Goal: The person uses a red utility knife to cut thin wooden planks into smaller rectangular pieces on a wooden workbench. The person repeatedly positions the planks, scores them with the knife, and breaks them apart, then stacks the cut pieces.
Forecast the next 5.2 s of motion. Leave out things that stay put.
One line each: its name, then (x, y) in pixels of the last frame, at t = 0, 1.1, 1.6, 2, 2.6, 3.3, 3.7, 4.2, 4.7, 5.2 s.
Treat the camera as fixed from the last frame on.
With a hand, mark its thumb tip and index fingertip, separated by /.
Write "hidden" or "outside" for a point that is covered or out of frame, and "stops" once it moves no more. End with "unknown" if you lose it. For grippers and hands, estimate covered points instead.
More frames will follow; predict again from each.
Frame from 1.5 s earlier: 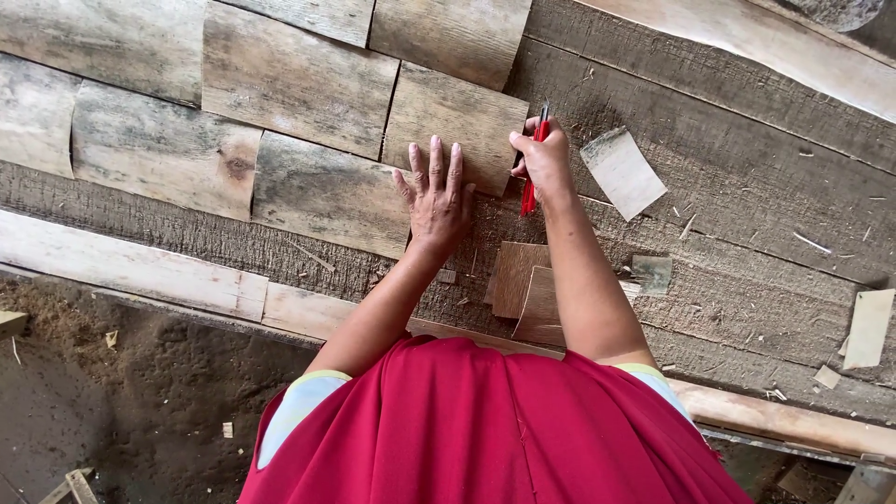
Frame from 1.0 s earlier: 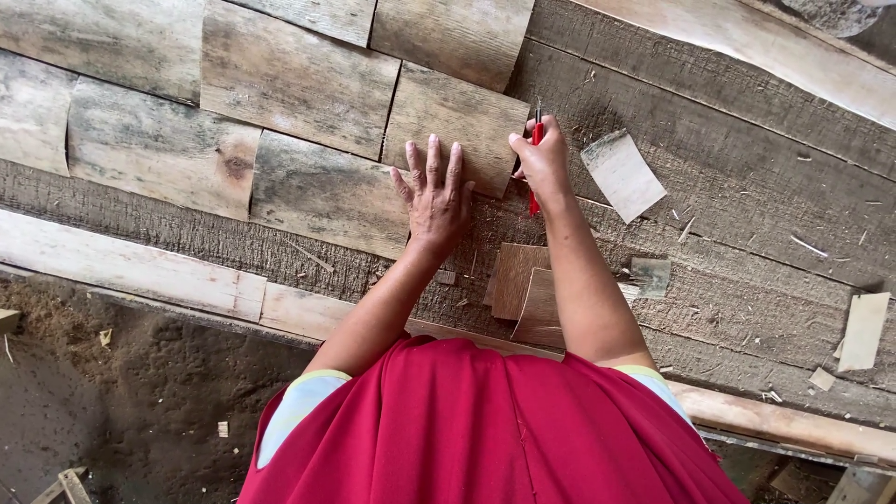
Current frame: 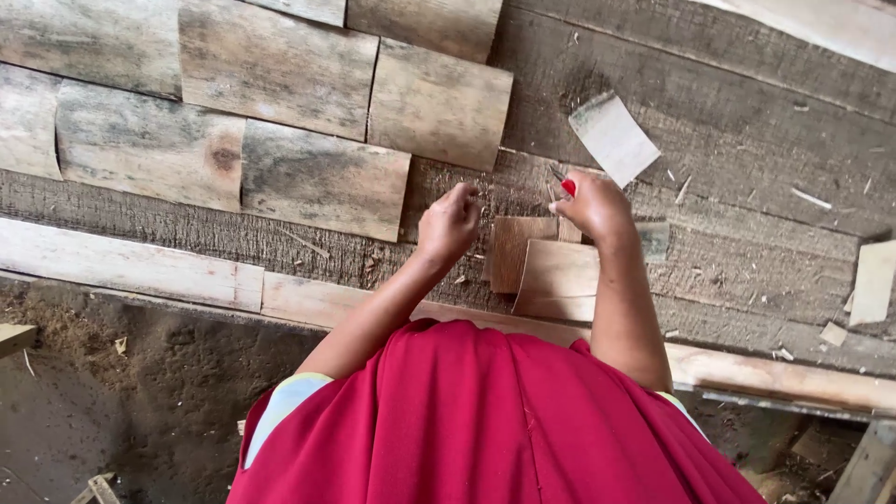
red utility knife: (567, 185) (516, 322) (610, 268) (535, 277) (665, 289) (809, 326) (797, 295) (718, 275) (588, 280) (616, 239)
small pale rectangular wood template: (874, 283) (874, 283) (874, 283) (874, 283) (874, 283) (880, 268) (867, 268) (652, 234) (442, 261) (689, 242)
large tan veneer offcut: (559, 280) (559, 280) (678, 291) (711, 303) stops
brown veneer offcut: (518, 249) (518, 249) (643, 231) (634, 237) stops
left hand: (481, 203)/(477, 194) (498, 241)/(506, 227) (490, 240)/(505, 231) (526, 287)/(529, 252) (663, 306)/(665, 304) (803, 344)/(805, 332) (788, 317)/(791, 303) (701, 305)/(710, 292) (581, 310)/(587, 292) (615, 273)/(615, 261)
right hand: (554, 208)/(567, 201) (488, 320)/(486, 302) (597, 281)/(615, 261) (542, 260)/(528, 249) (692, 285)/(668, 280) (870, 311)/outside (869, 296)/(873, 290) (665, 274)/(669, 270) (455, 289)/(465, 272) (684, 271)/(697, 269)

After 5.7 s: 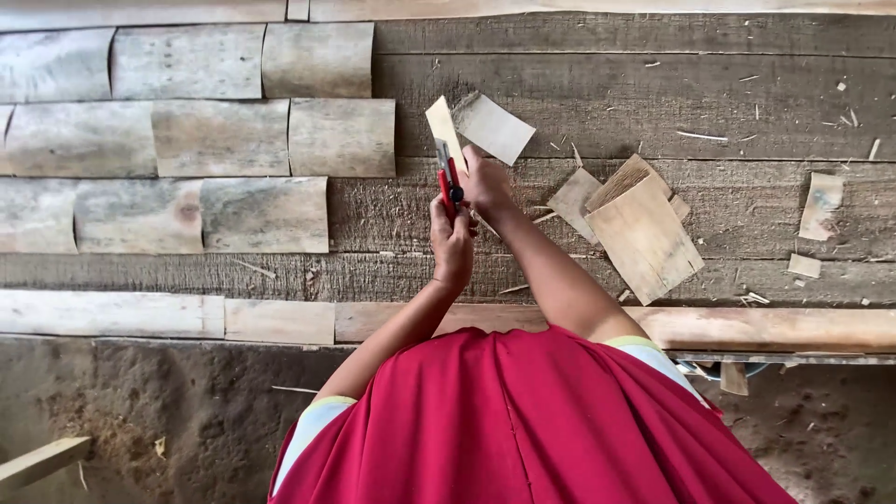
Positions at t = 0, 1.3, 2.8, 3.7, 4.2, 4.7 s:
red utility knife: (449, 185) (516, 210) (574, 219) (684, 224) (688, 232) (702, 234)
small pale rectangular wood template: (445, 132) (526, 210) (683, 147) (676, 231) (713, 185) (633, 226)
whitish veneer scrap: (493, 127) (493, 127) (713, 128) (806, 134) stops
large tan veneer offcut: (644, 239) (644, 239) (644, 239) (750, 227) (874, 229) (874, 229)
left hand: (462, 210)/(458, 197) (518, 235)/(514, 219) (579, 241)/(574, 224) (678, 250)/(677, 231) (686, 258)/(684, 238) (701, 254)/(703, 232)
right hand: (454, 173)/(459, 162) (544, 248)/(547, 242) (671, 178)/(684, 167) (684, 263)/(700, 258) (724, 218)/(730, 204) (661, 258)/(654, 255)

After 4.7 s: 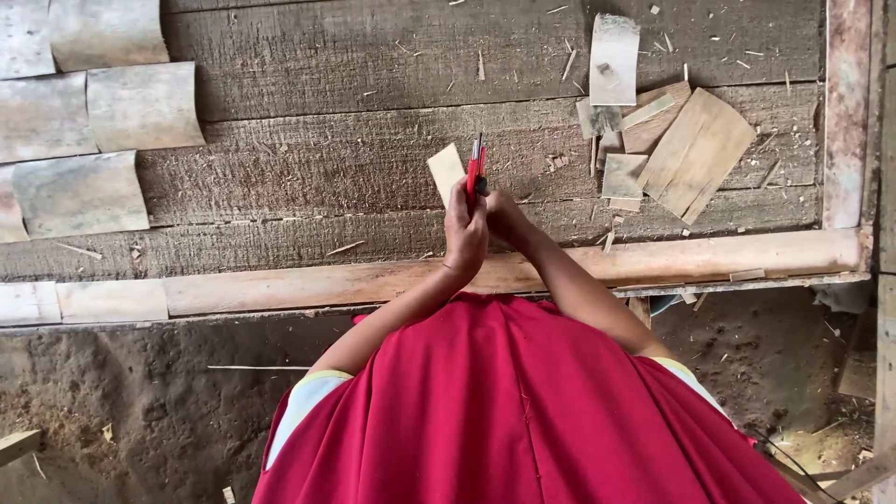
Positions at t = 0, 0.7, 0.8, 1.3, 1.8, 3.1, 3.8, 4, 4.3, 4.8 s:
red utility knife: (475, 175) (448, 190) (426, 192) (319, 206) (287, 211) (443, 183) (490, 181) (485, 195) (500, 191) (611, 170)
small pale rectangular wood template: (448, 174) (445, 158) (379, 199) (451, 166) (372, 184) (566, 85) (608, 154) (572, 165) (578, 181) (586, 136)
left hand: (477, 196)/(474, 173) (448, 212)/(446, 190) (425, 214)/(422, 192) (325, 229)/(317, 207) (295, 240)/(286, 219) (449, 203)/(443, 183) (496, 210)/(494, 189) (491, 217)/(488, 199) (506, 216)/(503, 194) (615, 197)/(611, 171)
right hand: (473, 204)/(471, 202) (453, 202)/(446, 196) (431, 204)/(427, 197) (432, 194)/(445, 187) (378, 204)/(379, 194) (568, 108)/(580, 104) (610, 183)/(615, 179) (573, 201)/(580, 196) (588, 209)/(593, 200) (609, 168)/(613, 171)

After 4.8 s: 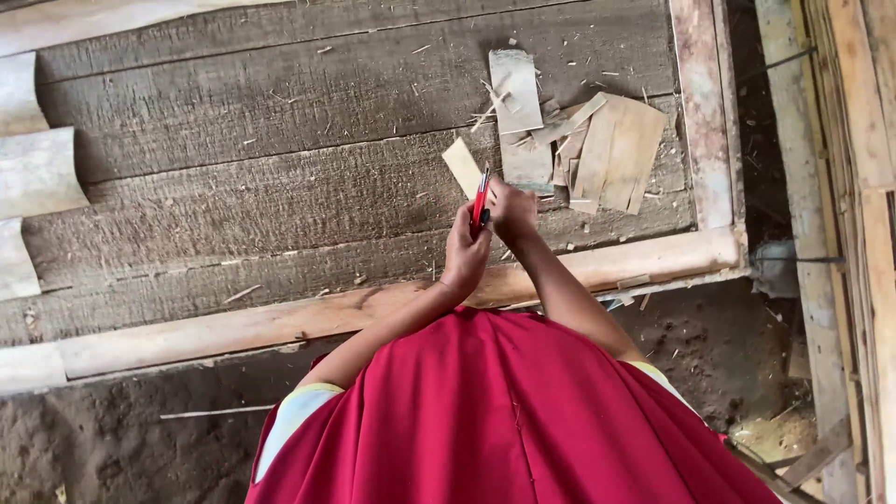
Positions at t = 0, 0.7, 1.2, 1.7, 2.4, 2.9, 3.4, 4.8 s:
red utility knife: (480, 202) (479, 179) (459, 69) outside outside outside outside (425, 153)
small pale rectangular wood template: (465, 168) (505, 132) (514, 125) stops
long thin plank with a knot: hidden hidden outside outside outside outside outside (521, 138)
left hand: (487, 226)/(481, 202) (491, 195)/(481, 174) (475, 65)/(475, 69) outside outside outside outside (443, 149)/(439, 122)
right hand: (485, 197)/(490, 200) (514, 154)/(528, 137) (518, 51)/(523, 42) outside outside outside outside (606, 157)/(632, 139)

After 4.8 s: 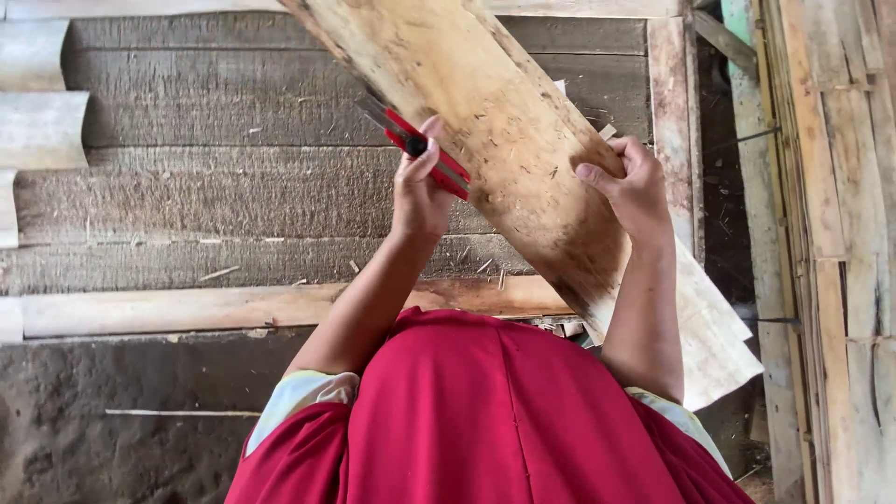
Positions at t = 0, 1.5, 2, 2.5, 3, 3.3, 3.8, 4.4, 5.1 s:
red utility knife: (416, 146) (449, 78) (389, 102) (317, 157) (369, 173) (390, 192) (371, 198) (246, 187) (315, 215)
small pale rectangular wood template: (503, 148) (503, 148) (503, 148) (503, 148) (503, 148) (492, 137) (483, 79) (261, 190) (298, 206)
long thin plank with a knot: (497, 126) (647, 121) (548, 154) (478, 177) (504, 201) (506, 197) (467, 195) (437, 197) (437, 197)
long thin plank with brown speckles: (717, 301) (575, 148) stops
left hand: (432, 143)/(432, 121) (471, 81)/(473, 65) (406, 125)/(410, 106) (327, 176)/(329, 177) (373, 202)/(374, 194) (396, 215)/(396, 207) (373, 213)/(375, 210) (264, 211)/(258, 191) (283, 241)/(287, 197)
right hand: (575, 168)/(598, 156) (713, 34)/(744, 2) unknown

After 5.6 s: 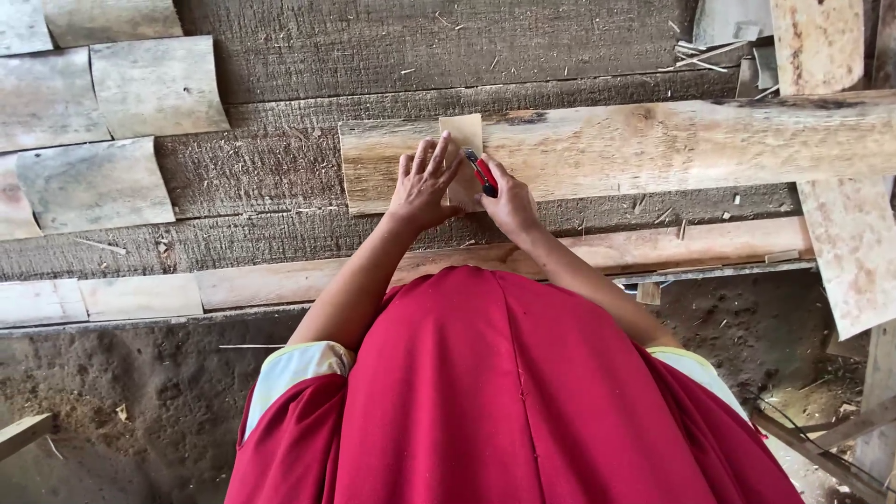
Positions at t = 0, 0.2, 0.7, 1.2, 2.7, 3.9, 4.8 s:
red utility knife: (482, 172) (481, 173) (528, 165) (528, 165) (490, 165) (491, 155) (494, 205)
right hand: (472, 200)/(480, 158) (469, 200)/(478, 157) (507, 168)/(522, 153) (518, 156)/(520, 158) (474, 165)/(493, 153) (479, 155)/(491, 147) (482, 209)/(495, 203)

